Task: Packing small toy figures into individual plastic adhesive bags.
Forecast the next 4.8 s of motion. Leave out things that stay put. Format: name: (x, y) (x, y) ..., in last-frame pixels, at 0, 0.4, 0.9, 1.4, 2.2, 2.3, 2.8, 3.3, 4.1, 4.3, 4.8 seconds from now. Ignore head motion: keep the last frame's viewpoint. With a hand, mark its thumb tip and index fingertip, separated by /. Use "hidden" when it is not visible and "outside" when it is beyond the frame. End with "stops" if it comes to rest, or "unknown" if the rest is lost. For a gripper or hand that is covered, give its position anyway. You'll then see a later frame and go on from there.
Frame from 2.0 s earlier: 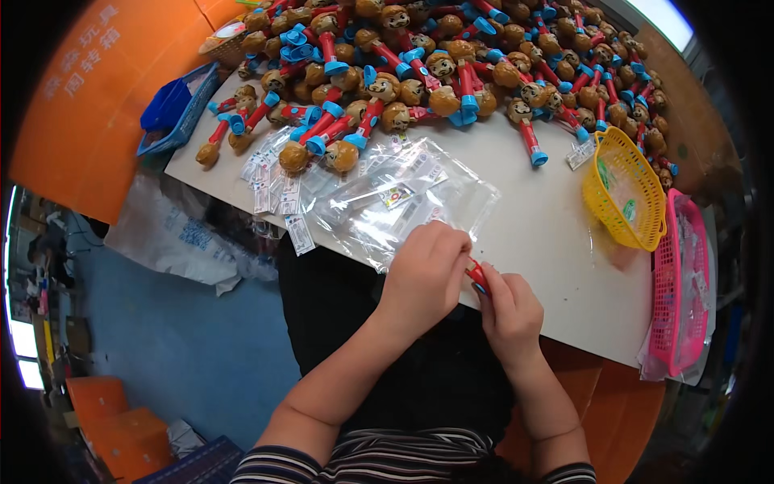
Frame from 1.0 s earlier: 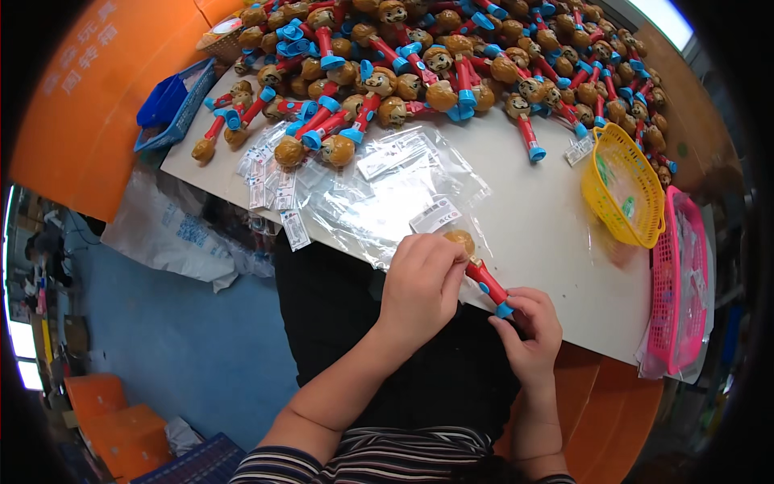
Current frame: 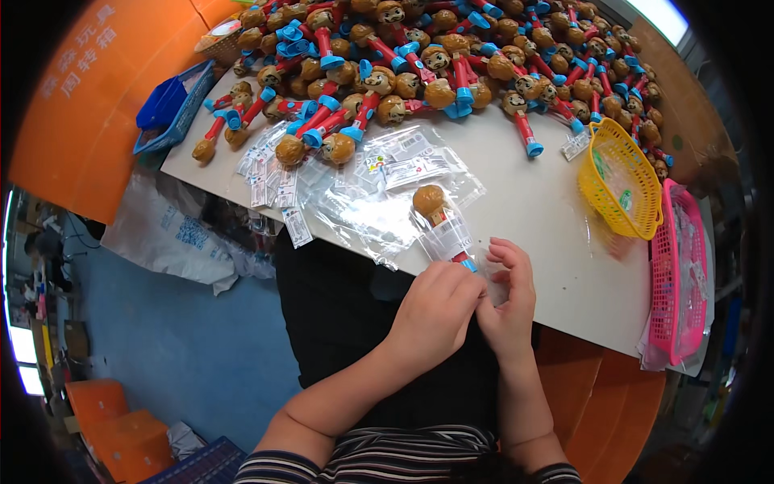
red toy figure with brown head and blue base: (445, 230) (436, 227) (431, 229) (427, 226) (443, 217) (443, 217) (455, 224) (464, 229) (467, 244) (472, 247) (487, 272)
clear adhesive bag with label: (441, 224) (433, 222) (433, 224) (430, 221) (450, 221) (450, 221) (461, 226) (470, 228) (474, 236) (480, 239) (495, 262)
left hand: (475, 299)/(477, 289) (448, 300)/(448, 288) (473, 307)/(474, 296) (459, 315)/(457, 307) (400, 303)/(408, 255) (401, 298)/(411, 255) (422, 294)/(433, 285) (429, 298)/(445, 286) (445, 292)/(439, 293) (450, 292)/(440, 298) (462, 313)/(449, 290)
right hand: (478, 280)/(495, 250) (487, 293)/(483, 289) (488, 289)/(476, 294) (479, 284)/(469, 290) (509, 299)/(509, 280) (496, 293)/(486, 282) (493, 296)/(488, 286) (498, 300)/(492, 291) (507, 297)/(505, 303) (505, 298)/(504, 309) (521, 316)/(521, 324)

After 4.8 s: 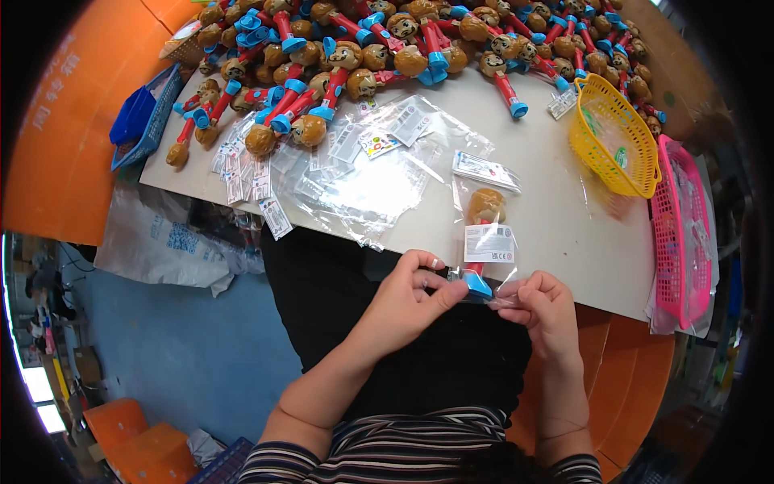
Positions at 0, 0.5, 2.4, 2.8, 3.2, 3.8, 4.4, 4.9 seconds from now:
red toy figure with brown head and blue base: (480, 243) (482, 251) (398, 269) (392, 265) (384, 270) (329, 294) hidden hidden
clear adhesive bag with label: (487, 232) (489, 241) (380, 263) (381, 263) (363, 258) (316, 291) hidden hidden
left hand: (457, 290)/(441, 266) (460, 290)/(444, 264) (332, 255)/(375, 218) (316, 252)/(346, 221) (271, 257)/(351, 200) (279, 281)/(302, 267) (207, 213)/(220, 213) (310, 206)/(336, 195)
right hand: (521, 288)/(521, 296) (498, 305)/(516, 273) (450, 311)/(462, 266) (430, 316)/(457, 285) (428, 316)/(444, 276) (372, 325)/(391, 288) (364, 320)/(361, 299) (417, 280)/(415, 257)

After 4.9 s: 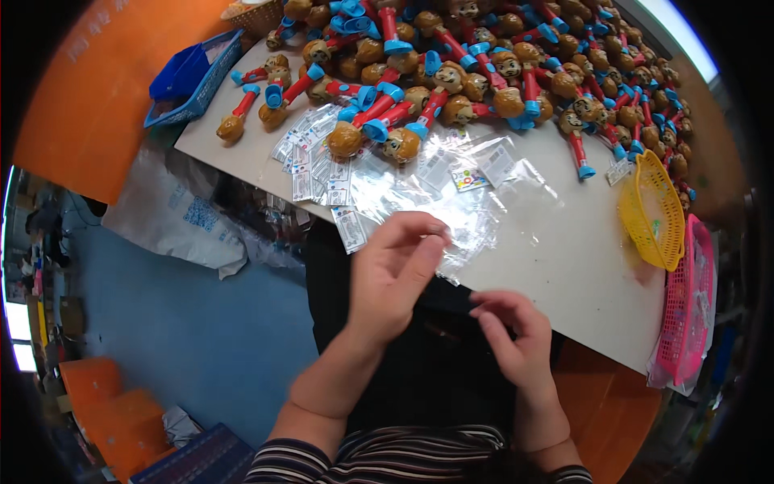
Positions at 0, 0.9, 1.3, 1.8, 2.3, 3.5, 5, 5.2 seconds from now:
clear adhesive bag with label: (502, 173) (499, 187) (502, 247) (486, 215) (468, 213) (463, 215) (464, 219) (469, 219)
left hand: (416, 235)/(438, 228) (535, 234)/(531, 228) (534, 303)/(542, 289) (501, 280)/(506, 264) (505, 268)/(500, 251) (471, 251)/(474, 240) (478, 264)/(481, 255) (480, 263)/(484, 255)
right hand: (485, 318)/(486, 297) (683, 214)/(687, 207) (553, 263)/(539, 261) (530, 242)/(524, 229) (513, 234)/(518, 220) (536, 294)/(542, 281) (655, 226)/(661, 220) (666, 218)/(670, 208)

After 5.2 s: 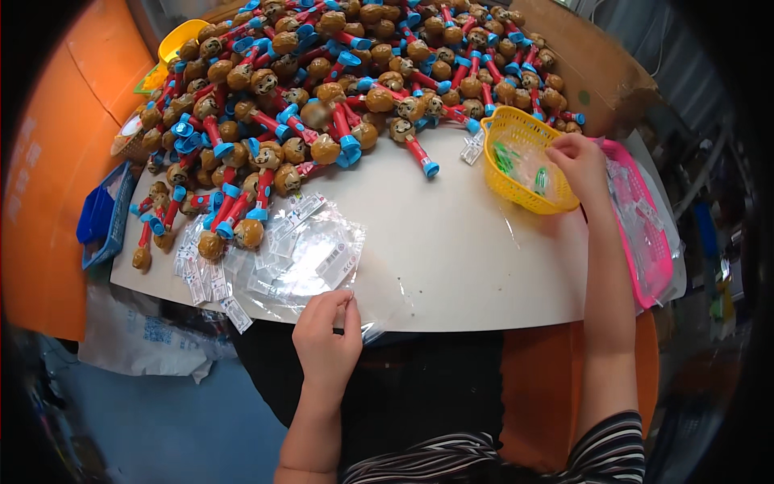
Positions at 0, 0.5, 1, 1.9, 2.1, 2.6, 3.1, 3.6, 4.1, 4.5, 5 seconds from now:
red toy figure with brown head and blue base: (414, 146) (414, 146) (418, 292) (420, 294) (418, 284) (390, 284) (398, 285) (368, 266) (367, 283) (383, 260) (359, 262)
clear adhesive bag with label: (336, 264) (344, 261) (345, 254) (360, 251) (370, 243) (351, 248) (358, 240) (365, 255) (363, 271) (384, 251) (360, 261)
left hand: (347, 300)/(345, 293) (367, 298)/(365, 295) (374, 281)/(369, 277) (392, 294)/(387, 283) (403, 293)/(397, 284) (386, 285)/(378, 278) (392, 287)/(384, 278) (417, 318)/(418, 303) (413, 336)/(411, 322) (388, 318)/(368, 294) (368, 325)/(361, 321)
right hand: (551, 160)/(551, 148) (423, 158)/(434, 137) (455, 306)/(451, 293) (439, 313)/(444, 301) (451, 292)/(436, 304) (419, 328)/(435, 298) (419, 313)/(426, 290) (414, 312)/(421, 291) (421, 301)/(437, 287) (410, 314)/(416, 276) (386, 307)/(389, 268)

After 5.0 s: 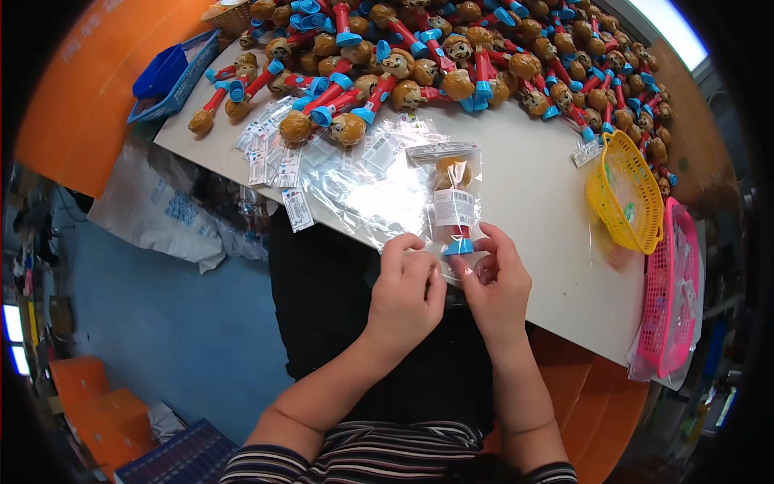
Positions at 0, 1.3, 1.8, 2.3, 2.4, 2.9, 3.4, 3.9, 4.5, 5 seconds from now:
red toy figure with brown head and blue base: (456, 207) (472, 215) (467, 186) (468, 221) (473, 220) (473, 220) (469, 237) (460, 237) (462, 237) (466, 242)
clear adhesive bag with label: (451, 207) (467, 216) (461, 177) (461, 224) (467, 222) (467, 222) (462, 232) (455, 230) (455, 232) (458, 237)
left hand: (437, 274)/(436, 267) (383, 266)/(387, 264) (655, 171)/(646, 166) (561, 145)/(579, 127) (472, 206)/(505, 184) (425, 291)/(443, 286) (421, 298)/(423, 293) (420, 300)/(423, 301) stops
right hand: (461, 263)/(483, 226) (505, 281)/(518, 277) (491, 283)/(498, 279) (494, 292)/(499, 285) (510, 296)/(516, 287) (491, 309)/(492, 287) (498, 312)/(500, 308) (494, 292)/(494, 298) (487, 287)/(486, 287) (489, 293)/(489, 288)

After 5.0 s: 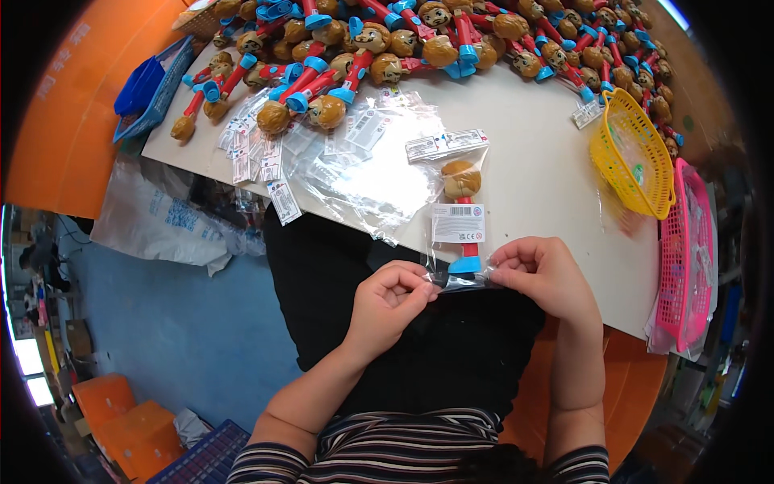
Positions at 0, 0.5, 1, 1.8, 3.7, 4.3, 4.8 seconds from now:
red toy figure with brown head and blue base: (466, 218) (463, 218) (463, 234) (459, 311) (446, 295) (428, 302) (398, 302)
clear adhesive bag with label: (457, 213) (457, 215) (457, 231) (448, 294) (440, 284) (419, 287) (388, 292)
left hand: (426, 288)/(427, 289) (430, 292)/(432, 293) (425, 317)/(419, 312) (448, 291)/(451, 273) (387, 260)/(386, 266) (405, 273)/(402, 241) (370, 273)/(371, 237)
right hand: (495, 272)/(495, 266) (502, 281)/(507, 248) (506, 282)/(513, 270) (481, 340)/(477, 312) (442, 342)/(462, 323) (446, 362)/(456, 331) (413, 467)/(380, 411)

